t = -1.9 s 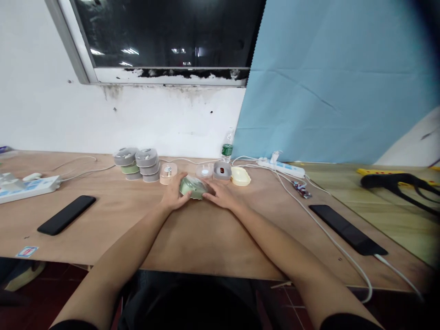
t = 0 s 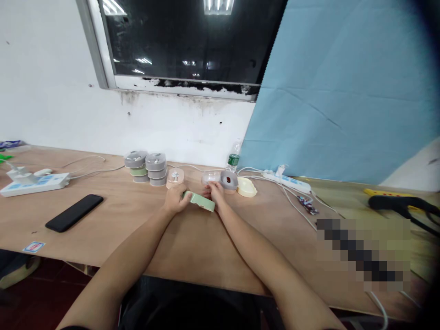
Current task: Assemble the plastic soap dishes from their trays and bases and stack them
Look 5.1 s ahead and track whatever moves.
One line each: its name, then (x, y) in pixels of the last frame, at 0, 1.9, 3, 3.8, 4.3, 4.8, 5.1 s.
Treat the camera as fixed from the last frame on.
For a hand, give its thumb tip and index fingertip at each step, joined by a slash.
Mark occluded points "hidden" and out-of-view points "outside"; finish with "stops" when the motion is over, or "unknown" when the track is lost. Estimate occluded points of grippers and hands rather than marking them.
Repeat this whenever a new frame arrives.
green soap dish base: (201, 202) (203, 200) (194, 192) (193, 184) (217, 167) (249, 172) (250, 171)
left hand: (191, 193)/(189, 195) (191, 190)/(188, 196) (188, 185)/(186, 178) (192, 189)/(182, 172) (193, 190)/(184, 174) (195, 192)/(188, 177) (195, 192)/(188, 177)

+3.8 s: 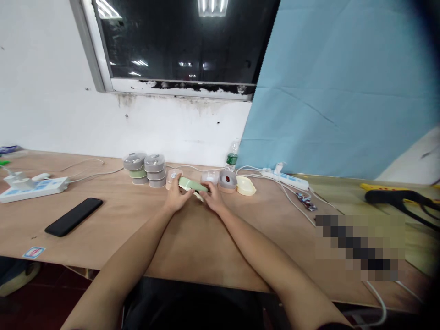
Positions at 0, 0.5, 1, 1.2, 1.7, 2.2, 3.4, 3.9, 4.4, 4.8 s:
green soap dish base: (192, 185) (216, 168) (248, 171) (248, 170) (232, 173) (228, 176) stops
cream soap dish tray: (197, 195) (192, 191) (194, 193) (194, 193) (195, 193) (196, 193) (201, 192) (201, 192) (201, 192) (196, 186)
left hand: (192, 190)/(181, 173) (193, 191)/(184, 175) (195, 193)/(187, 178) (195, 193)/(188, 178) (196, 194)/(189, 181) (196, 194)/(191, 182) (195, 194)/(194, 188) (195, 194)/(194, 189) (195, 195)/(194, 189) (189, 187)/(188, 185)
right hand: (200, 190)/(200, 185) (220, 179)/(222, 177) (257, 179)/(249, 178) (256, 181)/(256, 177) (245, 177)/(250, 177) (242, 178)/(246, 177) (227, 181)/(230, 182) (228, 180)/(230, 181) (228, 180)/(230, 180) (218, 184)/(219, 179)

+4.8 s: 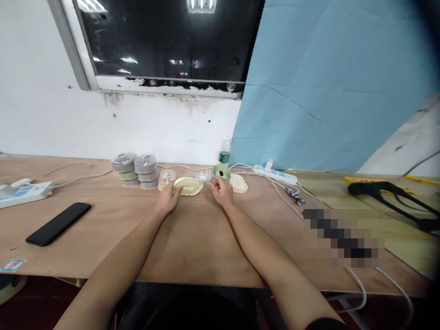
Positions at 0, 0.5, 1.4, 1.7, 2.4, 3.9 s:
cream soap dish tray: (188, 186) (183, 190) (241, 174) (239, 178) stops
peach soap dish base: (166, 180) (166, 180) (166, 180) (166, 180) (166, 180) (187, 197)
clear soap dish lid: (167, 174) (167, 174) (167, 174) (167, 174) (167, 174) (183, 179)
left hand: (181, 187)/(181, 185) (171, 178)/(175, 181) (179, 193)/(174, 183) (181, 195)/(177, 186) (181, 195)/(177, 187) (178, 178)/(181, 176)
right hand: (210, 183)/(211, 178) (197, 196)/(192, 190) (248, 181)/(248, 177) (249, 182)/(245, 178) (247, 181)/(245, 184) (193, 199)/(191, 200)

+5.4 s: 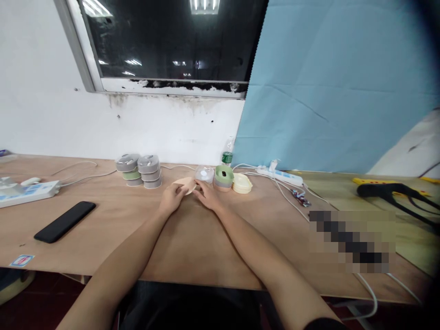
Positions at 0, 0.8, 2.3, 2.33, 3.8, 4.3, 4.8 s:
peach soap dish base: (184, 185) hidden (183, 179) (182, 179) (225, 169) stops
cream soap dish tray: (188, 190) (198, 175) (240, 177) (240, 175) (250, 181) stops
right hand: (194, 191)/(193, 181) (210, 179)/(210, 174) (242, 176)/(244, 174) (237, 177)/(239, 174) (228, 176)/(226, 173) stops

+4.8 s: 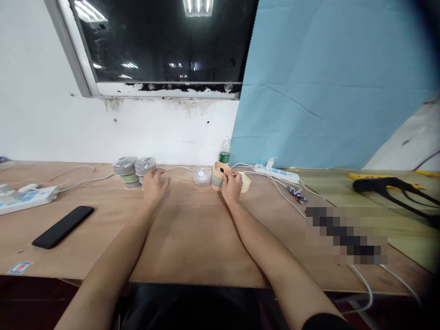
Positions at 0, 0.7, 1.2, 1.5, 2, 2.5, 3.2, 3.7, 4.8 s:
gray soap dish base: (144, 168) (150, 167) (173, 176) (187, 193) (185, 194) (167, 181) (167, 182) (171, 184) (175, 188)
clear soap dish lid: (144, 162) (150, 162) (173, 171) (188, 188) (185, 191) (166, 176) (166, 177) (170, 180) (174, 183)
cream soap dish tray: hidden hidden hidden hidden hidden (174, 196) (219, 163) (244, 174) (239, 176)
left hand: (168, 178)/(164, 172) (155, 173)/(150, 163) (175, 183)/(170, 173) (187, 198)/(185, 188) (187, 200)/(182, 184) (168, 185)/(157, 176) (168, 185)/(157, 177) (172, 187)/(162, 178) (176, 191)/(167, 180)
right hand: (225, 176)/(224, 174) (225, 175)/(224, 175) (217, 179)/(219, 172) (199, 190)/(199, 181) (191, 201)/(189, 186) (181, 209)/(178, 197) (231, 171)/(230, 174) (259, 172)/(254, 177) (252, 175)/(255, 171)

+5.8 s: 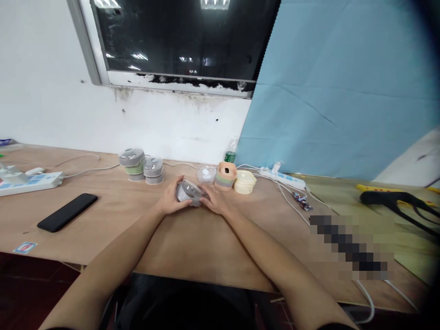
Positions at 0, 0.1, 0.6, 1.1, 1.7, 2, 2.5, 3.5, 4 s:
gray soap dish base: (190, 194) (191, 195) (186, 194) (184, 192) (186, 192) (185, 192) (181, 187) (185, 189) (181, 183)
clear soap dish lid: (190, 190) (192, 189) (200, 180) (203, 176) (206, 172) stops
left hand: (190, 202)/(183, 177) (189, 202)/(183, 177) (184, 193)/(177, 173) (179, 187)/(173, 174) (182, 189)/(178, 177) (181, 188)/(177, 177) (182, 189)/(172, 173) (185, 191)/(177, 175) (180, 184)/(171, 174)
right hand: (200, 199)/(198, 186) (203, 193)/(201, 184) (207, 184)/(206, 192) unknown

